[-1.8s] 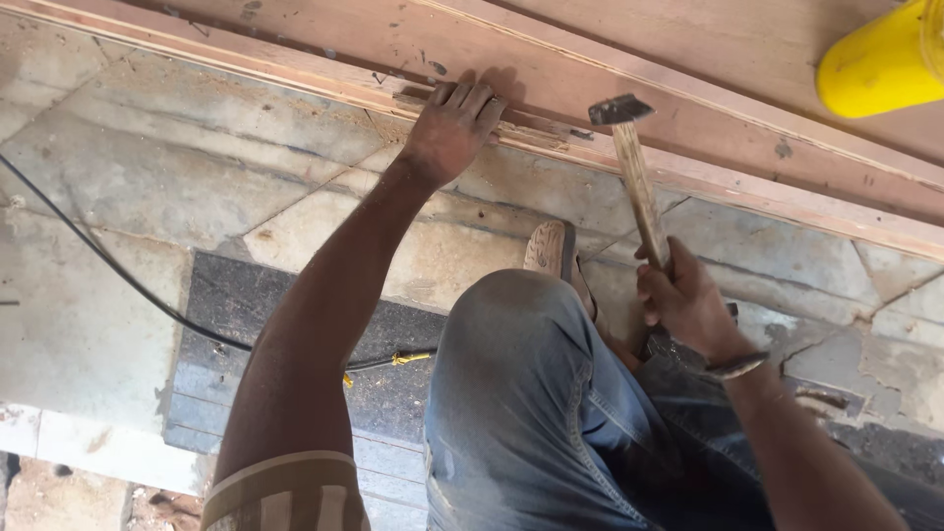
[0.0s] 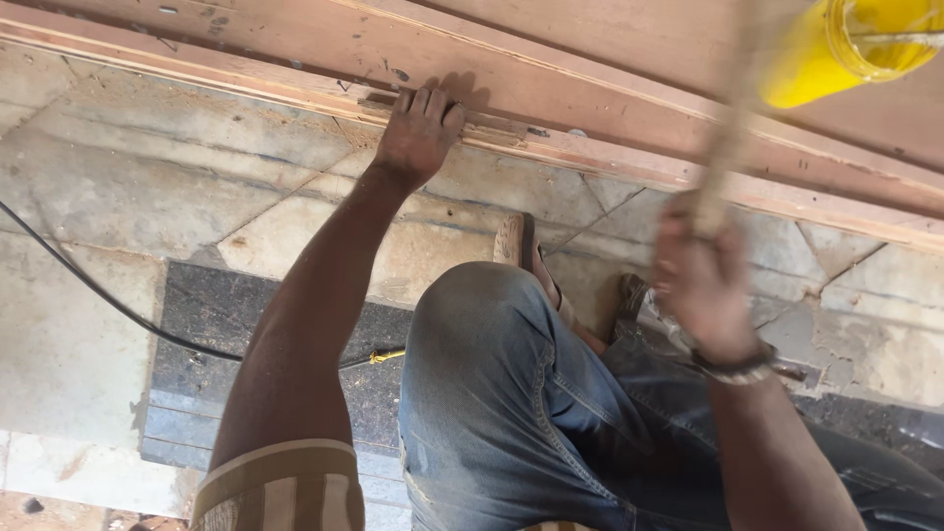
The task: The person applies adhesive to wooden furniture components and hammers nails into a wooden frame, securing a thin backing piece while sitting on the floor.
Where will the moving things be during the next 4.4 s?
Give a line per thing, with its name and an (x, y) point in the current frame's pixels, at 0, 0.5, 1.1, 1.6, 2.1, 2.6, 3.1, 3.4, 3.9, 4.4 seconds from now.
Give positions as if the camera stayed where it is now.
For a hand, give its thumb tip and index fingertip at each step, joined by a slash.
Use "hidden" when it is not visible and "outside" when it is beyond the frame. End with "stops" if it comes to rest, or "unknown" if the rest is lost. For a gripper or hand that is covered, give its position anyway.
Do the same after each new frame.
wooden-handled hammer: (729, 133) (862, 176) (584, 188) (619, 200) (711, 214) (837, 237) (622, 162) (490, 154) (388, 120) (361, 128)
short plywood strip: (445, 121) (444, 122) (436, 114) (448, 126) (450, 111) (428, 143) (261, 139) (263, 102) (262, 93) (269, 98)
left hand: (448, 131)/(451, 109) (447, 131)/(450, 114) (444, 128)/(447, 107) (447, 123)/(457, 98) (455, 117)/(457, 96) (438, 161)/(442, 147) (255, 146)/(264, 130) (262, 109)/(268, 87) (261, 109)/(269, 71) (269, 105)/(269, 70)
right hand: (707, 230)/(678, 224) (761, 246)/(728, 237) (613, 230)/(617, 227) (627, 270)/(626, 275) (743, 297)/(740, 281) (761, 236)/(758, 204) (707, 203)/(699, 162) (548, 210)/(547, 197) (426, 194)/(420, 185) (403, 199)/(403, 188)

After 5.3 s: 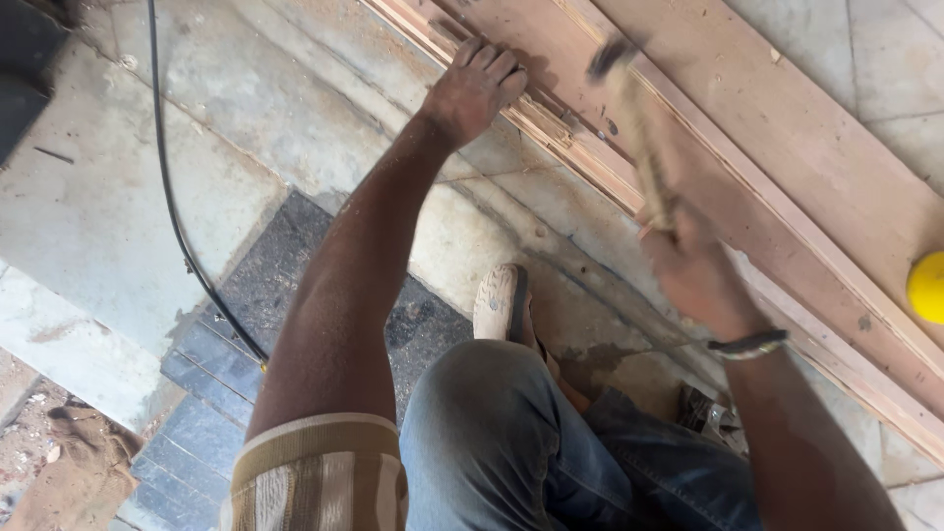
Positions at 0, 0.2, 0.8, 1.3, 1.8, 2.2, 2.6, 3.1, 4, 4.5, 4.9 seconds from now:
wooden-handled hammer: (645, 155) (859, 140) (657, 151) (603, 181) (612, 162) (659, 158) (666, 162) (606, 185) (756, 276) (809, 312) (767, 245)
short plywood strip: (503, 83) (499, 82) (496, 89) (498, 87) (494, 80) (497, 77) (492, 84) (486, 93) (495, 106) (307, 356) (241, 377)
left hand: (499, 90)/(515, 75) (496, 85)/(510, 74) (496, 100)/(510, 69) (495, 84)/(509, 65) (497, 87)/(511, 58) (494, 79)/(506, 59) (493, 86)/(501, 69) (492, 92)/(501, 77) (490, 109)/(506, 85) (316, 361)/(307, 345) (251, 372)/(231, 376)
right hand: (643, 232)/(640, 227) (736, 230)/(731, 219) (632, 248)/(631, 240) (615, 225)/(611, 229) (609, 230)/(612, 228) (624, 234)/(630, 230) (620, 236)/(618, 224) (621, 244)/(634, 240) (771, 356)/(769, 348) (844, 392)/(839, 372) (837, 341)/(831, 320)

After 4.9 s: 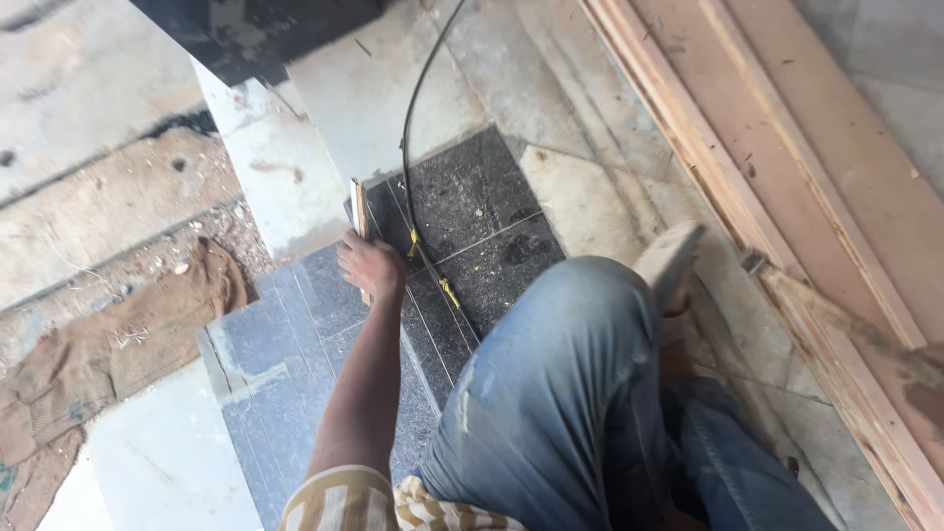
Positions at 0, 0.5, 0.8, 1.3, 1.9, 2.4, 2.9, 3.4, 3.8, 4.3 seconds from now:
wooden-handled hammer: (833, 317) (617, 66) (608, 79) (794, 136) (814, 127) (738, 148) (754, 109) (729, 124) (729, 133) (722, 144)
short plywood strip: (363, 240) (384, 272) (388, 281) (369, 282) (391, 35) (570, 36) (584, 23) (607, 16) (596, 9) (588, 29)
left hand: (372, 240)/(357, 236) (396, 279)/(374, 258) (401, 285)/(376, 267) (387, 282)/(364, 266) (400, 61)/(386, 46) (576, 13)/(569, 33) (606, 10)/(590, 25) (633, 10)/(613, 20) outside outside/(589, 25)
right hand: (881, 421)/(880, 408) (665, 77)/(662, 57) (650, 119)/(652, 96) (807, 206)/(822, 200) (805, 200)/(803, 210) (731, 200)/(723, 193) (725, 166)/(721, 162) (711, 180)/(707, 173) (710, 187)/(703, 179) (706, 194)/(698, 189)

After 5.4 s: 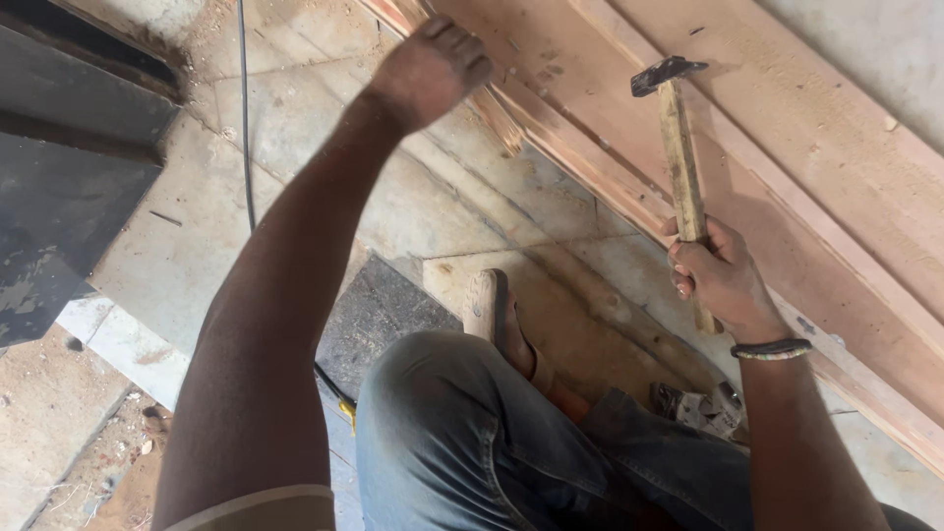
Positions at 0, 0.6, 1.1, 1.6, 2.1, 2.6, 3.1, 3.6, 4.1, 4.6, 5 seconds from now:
wooden-handled hammer: (684, 177) (651, 194) (608, 166) (621, 164) (579, 131) (604, 89) (694, 111) (800, 156) (667, 170) (559, 125) (555, 133)
short plywood strip: (462, 74) (471, 46) (478, 57) (482, 53) (477, 53) (474, 47) (472, 55) (470, 55) (461, 54) (450, 42) (446, 48)
left hand: (464, 71)/(472, 57) (451, 34)/(472, 12) (466, 49)/(491, 4) (455, 45)/(487, 21) (456, 48)/(481, 12) (457, 40)/(476, 23) (462, 60)/(475, 23) (457, 59)/(468, 30) (449, 59)/(461, 26) (440, 50)/(453, 23) (442, 55)/(450, 28)
right hand: (678, 249)/(666, 235) (661, 279)/(647, 263) (622, 254)/(609, 239) (628, 252)/(620, 237) (593, 204)/(592, 206) (604, 194)/(607, 210) (650, 185)/(645, 207) (702, 205)/(684, 210) (663, 190)/(630, 189) (581, 189)/(589, 201) (576, 197)/(582, 207)

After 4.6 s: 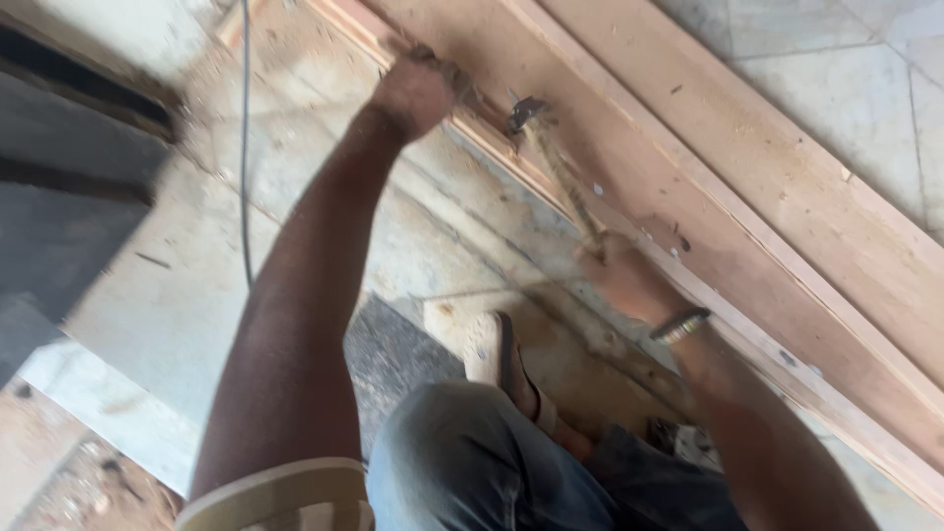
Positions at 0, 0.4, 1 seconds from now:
wooden-handled hammer: (558, 177) (555, 184) (581, 124)
right hand: (580, 237)/(588, 247) (575, 244)/(581, 253) (623, 232)/(629, 243)

